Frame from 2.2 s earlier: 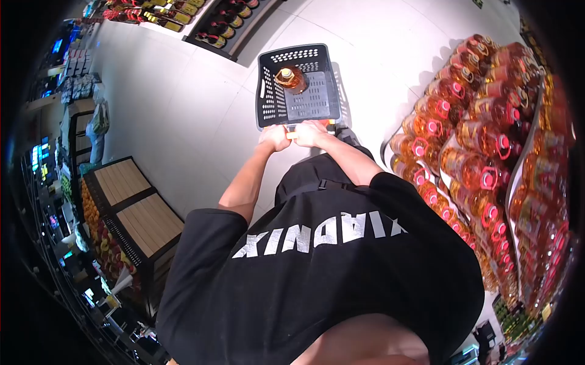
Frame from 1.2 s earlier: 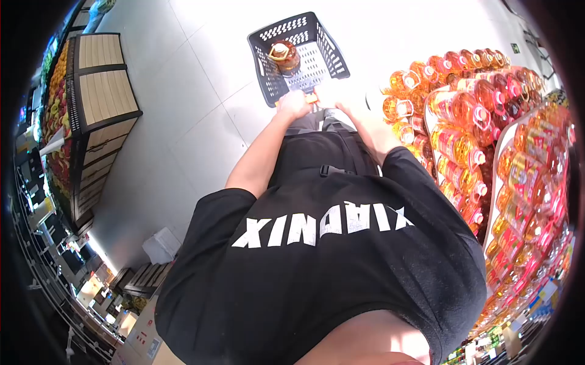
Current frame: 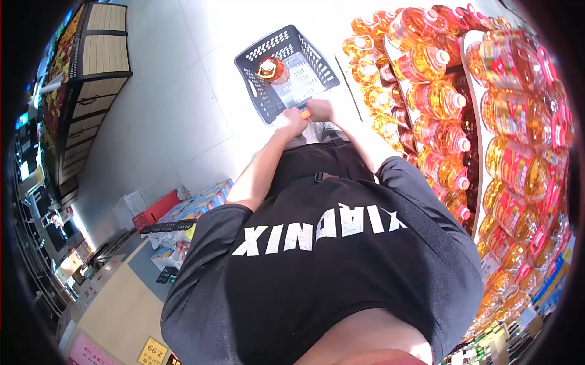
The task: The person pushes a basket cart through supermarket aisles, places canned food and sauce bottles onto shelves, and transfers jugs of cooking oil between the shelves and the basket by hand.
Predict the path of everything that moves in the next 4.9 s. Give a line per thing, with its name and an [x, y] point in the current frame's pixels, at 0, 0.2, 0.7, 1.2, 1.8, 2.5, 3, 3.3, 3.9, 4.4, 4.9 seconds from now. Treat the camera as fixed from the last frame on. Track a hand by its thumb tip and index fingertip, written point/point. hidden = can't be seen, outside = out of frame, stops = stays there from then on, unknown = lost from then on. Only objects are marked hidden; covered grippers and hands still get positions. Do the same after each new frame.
gray basket cart with orange handle: [287, 75] [293, 85] [314, 113] [325, 128] [330, 130] [327, 131] stops
yellow oil jug with red cap: [441, 171] [441, 171] [441, 171] [441, 171] [441, 171] [441, 171] [441, 171] [441, 171] [445, 167] [436, 190] [394, 202]
left hand: [306, 119]/[299, 119] [321, 136]/[313, 135] [337, 172]/[340, 165] [339, 198]/[336, 191] [357, 198]/[347, 196] [369, 195]/[358, 191] [373, 187]/[360, 182] [448, 193]/[456, 186] [449, 202]/[447, 188] [453, 221]/[449, 211] [427, 256]/[419, 252]
right hand: [306, 115]/[307, 109] [319, 131]/[320, 124] [342, 174]/[342, 165] [361, 214]/[361, 198] [407, 223]/[406, 226] [414, 214]/[411, 216] [410, 218]/[406, 221] [405, 227]/[400, 228] [409, 226]/[403, 227] [406, 216]/[404, 212] [416, 205]/[405, 195]

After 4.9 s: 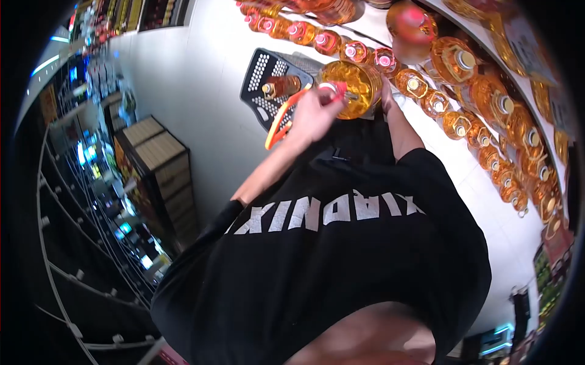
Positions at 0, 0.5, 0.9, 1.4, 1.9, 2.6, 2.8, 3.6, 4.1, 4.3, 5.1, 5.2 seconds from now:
gray basket cart with orange handle: [282, 89] [282, 89] [282, 89] [282, 89] [282, 89] [282, 89] [282, 89] [248, 100] [265, 104] [272, 108] [308, 148] [313, 151]
yellow oil jug with red cap: [348, 89] [353, 108] [341, 95] [289, 80] [273, 103] [293, 101] [295, 100] [264, 106] [280, 111] [286, 117] [319, 153] [324, 155]
left hand: [342, 103]/[335, 108] [340, 153]/[327, 147] [293, 153]/[285, 141] [220, 102]/[222, 111] [225, 104]/[230, 112] [288, 105]/[290, 108] [293, 103]/[295, 105] [280, 134]/[279, 134] [292, 135]/[289, 137] [298, 140]/[294, 142] [336, 182]/[334, 179] [341, 183]/[339, 180]
right hand: [381, 72]/[371, 75] [370, 70]/[363, 79] [359, 71]/[356, 79] [308, 59]/[309, 70] [273, 82]/[271, 92] [289, 103]/[294, 97] [282, 109]/[290, 108] [281, 128]/[284, 123] [290, 136]/[294, 128] [299, 140]/[302, 132] [344, 175]/[347, 167] [348, 178]/[349, 170]

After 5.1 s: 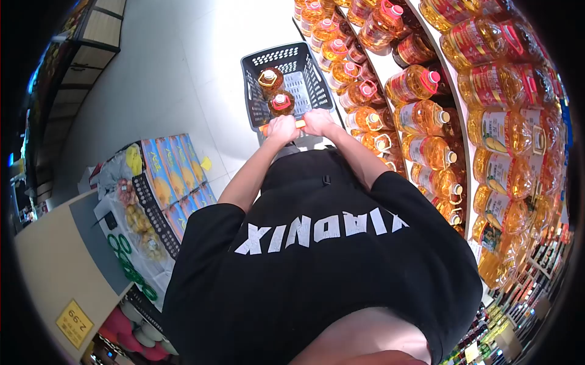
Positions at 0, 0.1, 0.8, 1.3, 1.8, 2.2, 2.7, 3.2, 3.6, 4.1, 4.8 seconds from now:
gray basket cart with orange handle: [286, 87] [290, 92] [314, 141] [318, 176] [341, 197] [351, 197] [359, 218] [350, 237] [354, 257] [368, 284] [380, 309]
yellow oil jug with red cap: [282, 103] [287, 109] [318, 160] [318, 192] [345, 213] [353, 213] [360, 228] [349, 248] [352, 267] [368, 288] [380, 313]
left hand: [294, 130]/[290, 128] [297, 135]/[292, 132] [317, 177]/[310, 175] [341, 214]/[340, 206] [355, 229]/[347, 224] [346, 228]/[340, 224] [359, 258]/[355, 254] [360, 266]/[358, 260] [357, 283]/[355, 276] [366, 304]/[362, 302] [385, 321]/[382, 318]
right hand: [305, 128]/[311, 125] [308, 133]/[311, 128] [334, 180]/[332, 173] [343, 209]/[346, 202] [355, 230]/[355, 222] [362, 239]/[357, 226] [363, 257]/[362, 251] [366, 269]/[364, 266] [364, 286]/[363, 282] [371, 306]/[370, 300] [388, 318]/[389, 312]

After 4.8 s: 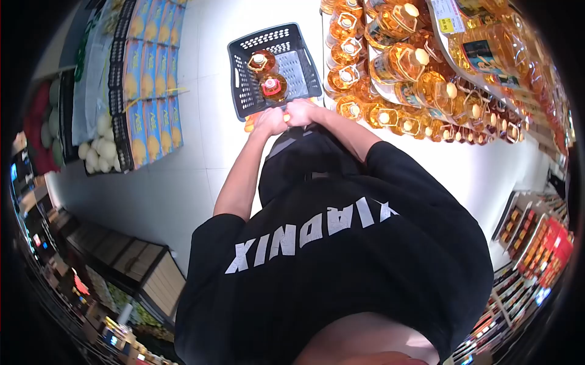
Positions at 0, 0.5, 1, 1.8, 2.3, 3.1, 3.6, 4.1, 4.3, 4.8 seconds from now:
gray basket cart with orange handle: [274, 71] [280, 106] [294, 142] [334, 169] [354, 184] [389, 194] [392, 193] stops
yellow oil jug with red cap: [272, 87] [283, 123] [300, 153] [340, 174] [362, 186] [393, 192] hidden hidden hidden hidden
left hand: [282, 125]/[278, 122] [303, 175]/[296, 170] [347, 199]/[343, 196] [392, 220]/[386, 219] [414, 219]/[407, 217] [442, 216]/[435, 218] [448, 216]/[442, 218] [512, 172]/[516, 164] [503, 151]/[503, 145] [505, 154]/[500, 147]
right hand: [288, 123]/[295, 118] [308, 174]/[311, 166] [350, 192]/[352, 184] [397, 217]/[395, 211] [421, 216]/[417, 212] [459, 217]/[455, 211] [477, 185]/[475, 178] [483, 167]/[481, 165] [484, 161]/[482, 157] [487, 172]/[484, 171]

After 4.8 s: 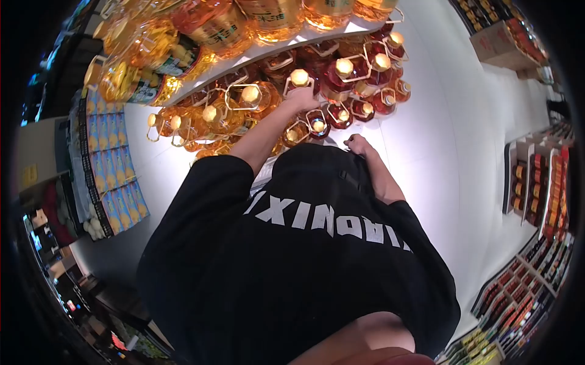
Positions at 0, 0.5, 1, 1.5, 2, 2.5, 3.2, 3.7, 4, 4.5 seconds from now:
gray basket cart with orange handle: [262, 175] [262, 175] [262, 175] [262, 175] [262, 175] [262, 175] [226, 231] [251, 269] [309, 266] [367, 266]
yellow oil jug with red cap: hidden hidden hidden [275, 215] [275, 215] [275, 215] [259, 217] [276, 219] [292, 216] [338, 221]
dark amber oil jug with gold cap: [301, 85] [319, 128] [316, 150] [260, 208] [240, 216] [255, 203] [243, 209] [259, 208] [275, 204] [319, 205]
left hand: [318, 103]/[307, 101] [318, 83]/[318, 97] [345, 182]/[332, 189] [267, 284]/[267, 284] [233, 224]/[235, 226] [255, 206]/[258, 211] [297, 234]/[295, 225] [301, 226]/[299, 229] [319, 227]/[316, 230] [368, 223]/[364, 224]
right hand: [344, 143]/[349, 143] [349, 126]/[339, 142] [330, 137]/[313, 142] [264, 188]/[256, 197] [237, 206]/[230, 217] [256, 206]/[263, 206] [292, 229]/[290, 226] [299, 225]/[296, 223] [317, 223]/[314, 221] [370, 216]/[367, 212]

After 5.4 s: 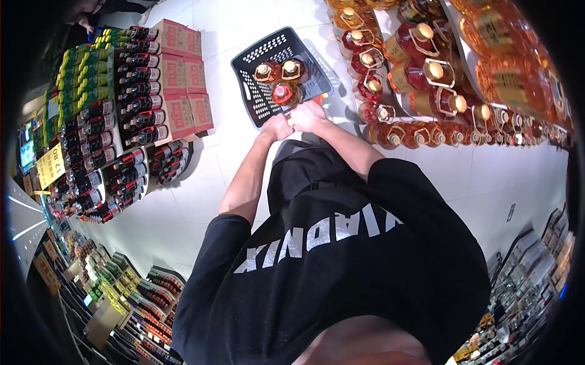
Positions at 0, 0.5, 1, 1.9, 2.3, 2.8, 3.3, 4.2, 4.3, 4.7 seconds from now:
gray basket cart with orange handle: [281, 78] [305, 134] [333, 178] [393, 226] [421, 228] [454, 233] [472, 231] [499, 219] stops
yellow oil jug with red cap: [285, 93] [305, 147] [339, 185] [399, 225] [426, 228] [457, 232] [475, 230] [500, 220] stops
dark amber oil jug with gold cap: [293, 71] [313, 127] [346, 167] [397, 215] [425, 218] [457, 225] [473, 225] [500, 215] stops
left hand: [291, 125]/[286, 125] [323, 176]/[315, 174] [347, 221]/[343, 220] [416, 231]/[408, 231] [441, 235]/[435, 235] [470, 232]/[464, 232] [486, 223]/[481, 224] [513, 212]/[507, 211] [515, 211]/[510, 209] [504, 220]/[505, 217]
right hand: [299, 124]/[301, 121] [330, 174]/[332, 168] [361, 220]/[361, 215] [422, 234]/[420, 228] [444, 234]/[443, 229] [471, 230]/[471, 227] [490, 222]/[490, 221] [515, 211]/[512, 209] [517, 212]/[513, 209] [506, 224]/[504, 220]

